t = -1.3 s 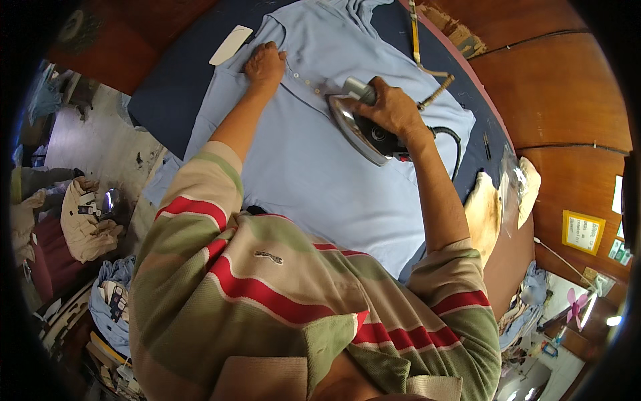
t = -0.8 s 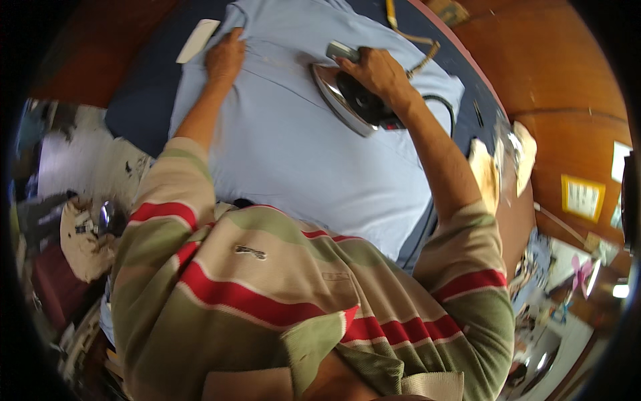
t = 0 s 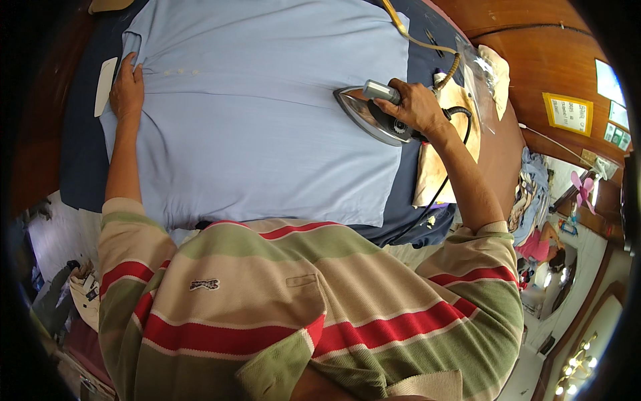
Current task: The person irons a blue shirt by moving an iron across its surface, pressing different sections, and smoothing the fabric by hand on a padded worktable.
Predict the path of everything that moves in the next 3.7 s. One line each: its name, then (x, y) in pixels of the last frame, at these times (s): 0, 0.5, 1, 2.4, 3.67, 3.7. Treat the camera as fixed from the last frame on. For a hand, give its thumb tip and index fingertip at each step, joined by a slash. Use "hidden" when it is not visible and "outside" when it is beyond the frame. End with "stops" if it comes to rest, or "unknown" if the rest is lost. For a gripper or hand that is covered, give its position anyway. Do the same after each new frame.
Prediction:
steam iron with grey handle: (377, 113) (365, 107) (353, 92) (404, 142) (465, 142) (464, 138)
left hand: (139, 64)/(133, 53) (137, 65)/(130, 54) (140, 66)/(133, 52) (132, 69)/(126, 55) (306, 204)/(312, 193) (314, 212)/(320, 202)
right hand: (376, 101)/(391, 93) (362, 89)/(380, 82) (350, 69)/(364, 63) (418, 111)/(425, 121) (476, 108)/(482, 110) (477, 111)/(483, 113)

